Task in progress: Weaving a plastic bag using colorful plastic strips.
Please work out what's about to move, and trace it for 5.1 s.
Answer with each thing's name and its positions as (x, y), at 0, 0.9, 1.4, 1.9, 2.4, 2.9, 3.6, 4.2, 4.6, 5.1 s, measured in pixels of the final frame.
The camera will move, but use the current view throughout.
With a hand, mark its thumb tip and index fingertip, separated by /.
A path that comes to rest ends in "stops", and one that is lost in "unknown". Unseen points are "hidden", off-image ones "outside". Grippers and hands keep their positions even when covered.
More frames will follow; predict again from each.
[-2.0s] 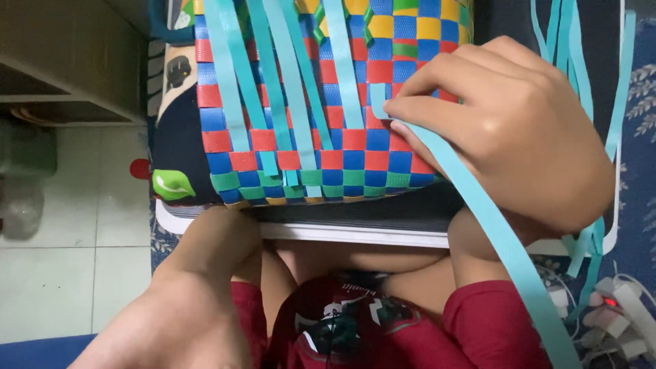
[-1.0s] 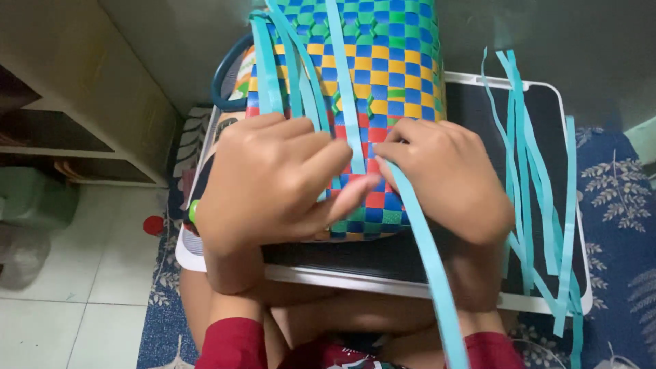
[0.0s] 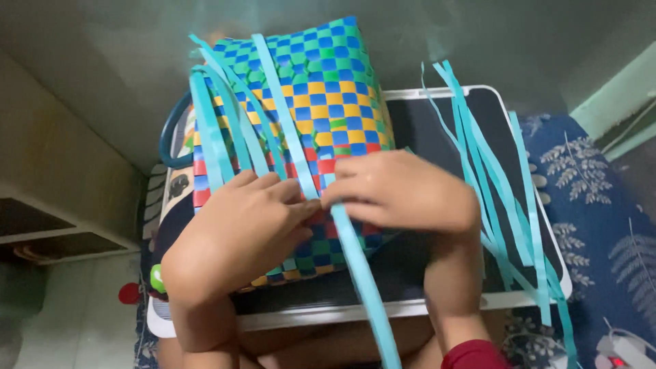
light blue plastic strip: (361, 275) (405, 252) (293, 159) (339, 227) (355, 265) (346, 239) (341, 230) (323, 192) (319, 137) (314, 111)
multicolored woven plastic bag: (295, 149) (274, 150) (278, 158) (295, 150) (288, 139) (287, 137) (290, 148) stops
left hand: (303, 228)/(307, 210) (320, 244)/(335, 196) (320, 228)/(320, 168) (348, 330)/(346, 325) (342, 305)/(357, 285) (294, 225)/(300, 197) (283, 203)/(288, 171) (299, 248)/(309, 185) (309, 233)/(317, 196) (309, 230)/(321, 192)
right hand: (344, 208)/(330, 202) (352, 179)/(333, 144) (448, 321)/(426, 322) (323, 155)/(314, 148) (348, 153)/(332, 145) (348, 137)/(323, 107) (367, 164)/(341, 150) (360, 170)/(339, 151) (361, 142)/(335, 118) (369, 115)/(342, 94)

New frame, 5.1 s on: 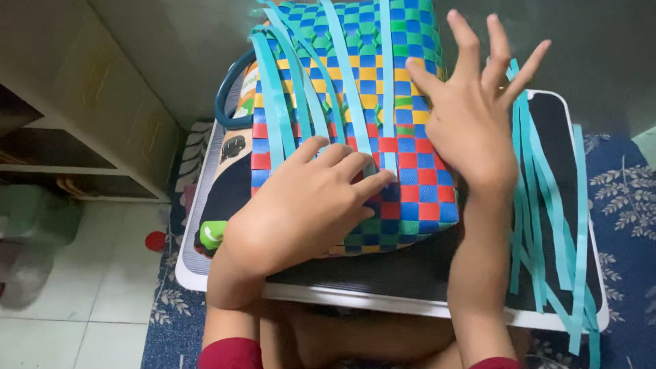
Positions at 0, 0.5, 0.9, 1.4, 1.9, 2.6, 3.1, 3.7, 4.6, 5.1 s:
light blue plastic strip: (388, 82) (377, 67) (379, 58) (374, 72) (385, 77) (382, 66) (383, 62) (384, 73) (385, 118) (386, 161)
left hand: (367, 205)/(387, 167) (377, 212)/(391, 171) (373, 179)/(379, 157) (371, 181)/(368, 158) (375, 168)/(379, 150) (366, 180)/(363, 150) (364, 185)/(371, 145) (365, 185)/(365, 151) (362, 183)/(371, 144) (375, 218)/(407, 175)
right hand: (438, 97)/(414, 71) (412, 114)/(390, 83) (398, 135)/(371, 100) (448, 138)/(410, 102) (422, 146)/(386, 121) (415, 142)/(387, 135) (419, 138)/(386, 114) (421, 130)/(398, 81) (389, 149)/(394, 88) (413, 150)/(405, 84)

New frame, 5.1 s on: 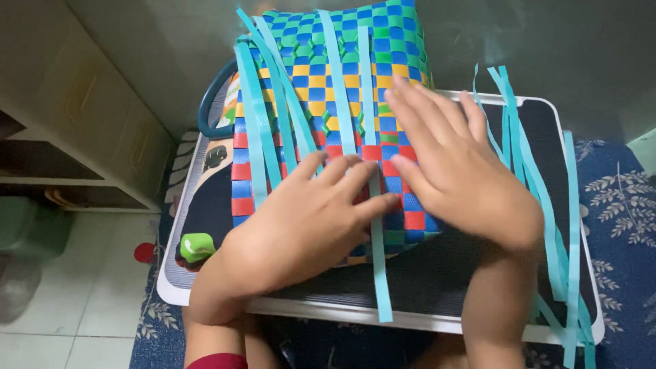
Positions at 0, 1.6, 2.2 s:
light blue plastic strip: (373, 174) (402, 271) (496, 263)
left hand: (362, 231)/(393, 188) outside (427, 364)/outside
right hand: (400, 163)/(391, 97) (417, 220)/(378, 202) (454, 212)/(418, 193)

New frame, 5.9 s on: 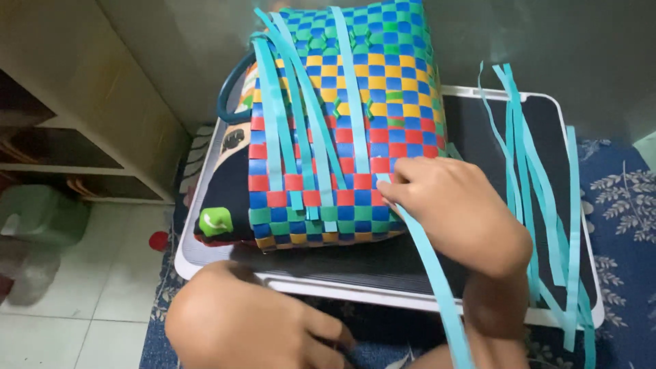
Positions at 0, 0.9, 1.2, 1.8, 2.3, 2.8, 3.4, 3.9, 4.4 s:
light blue plastic strip: (435, 272) (404, 249) (389, 259) (366, 264) (387, 253) (373, 249) (369, 249) (387, 259) (384, 246)
multicolored woven plastic bag: (348, 125) (348, 125) (348, 125) (334, 128) (334, 131) (333, 135) (335, 138) (330, 134) (330, 132)
right hand: (396, 206)/(393, 196) (393, 241)/(388, 199) (384, 228)/(379, 209) (376, 249)/(359, 233) (381, 206)/(374, 194) (385, 197)/(364, 176) (383, 228)/(376, 205) (387, 207)/(371, 195) (394, 209)/(357, 168)

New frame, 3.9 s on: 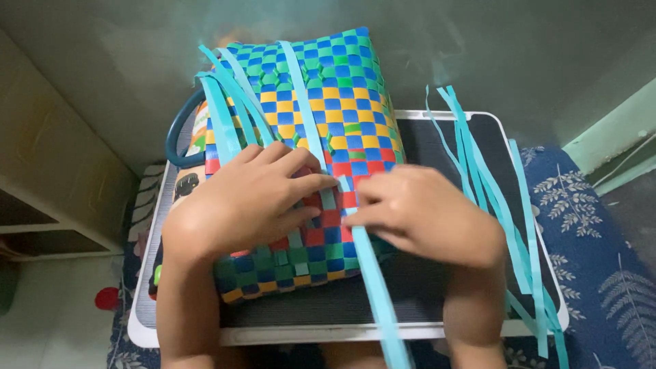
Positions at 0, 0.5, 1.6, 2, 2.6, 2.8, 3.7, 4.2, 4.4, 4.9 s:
light blue plastic strip: (374, 282) (370, 271) (337, 176) (321, 151) (364, 120) (343, 113) (356, 97) (343, 103) (344, 110) (339, 109)
multicolored woven plastic bag: (302, 162) (303, 160) (311, 166) (313, 167) (314, 174) (308, 170) (309, 162) stops
left hand: (313, 214)/(326, 180) (328, 187)/(327, 164) (212, 71)/(237, 57) (219, 115)/(231, 148) (332, 163)/(341, 136) (320, 183)/(344, 128) (331, 238)/(352, 215) (330, 266)/(360, 224) (340, 254)/(345, 224) (337, 206)/(335, 204)
right hand: (368, 230)/(351, 220) (375, 231)/(335, 195) (387, 241)/(352, 222) (343, 207)/(328, 191) (355, 150)/(354, 137) (350, 162)/(345, 144) (351, 150)/(339, 128) (350, 147)/(345, 107) (352, 146)/(345, 112) (347, 148)/(341, 116)

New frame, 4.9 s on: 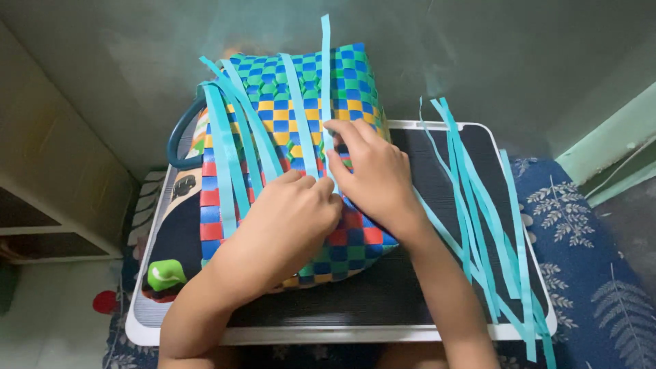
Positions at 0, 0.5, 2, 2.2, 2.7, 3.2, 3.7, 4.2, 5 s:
light blue plastic strip: (327, 118) (317, 112) (311, 112) (305, 104) (322, 100) (312, 93) (326, 114) stops
thin turquoise plastic strip: (452, 182) (452, 182) (452, 182) (452, 182) (452, 182) (452, 182) (452, 182) (452, 182) (447, 169)
left hand: (324, 210)/(321, 208) (326, 206)/(328, 212) (308, 192)/(316, 189) (302, 196)/(318, 185) (321, 242)/(314, 224) (317, 249)/(312, 224) (316, 261)/(321, 226) (323, 260)/(322, 227) (332, 263)/(321, 232)
right hand: (335, 156)/(329, 125) (332, 153)/(320, 135) (328, 153)/(326, 134) (322, 161)/(324, 132) (330, 159)/(334, 126) (328, 165)/(333, 154) (538, 89)/(539, 87) (431, 168)/(442, 146) (432, 160)/(434, 156)

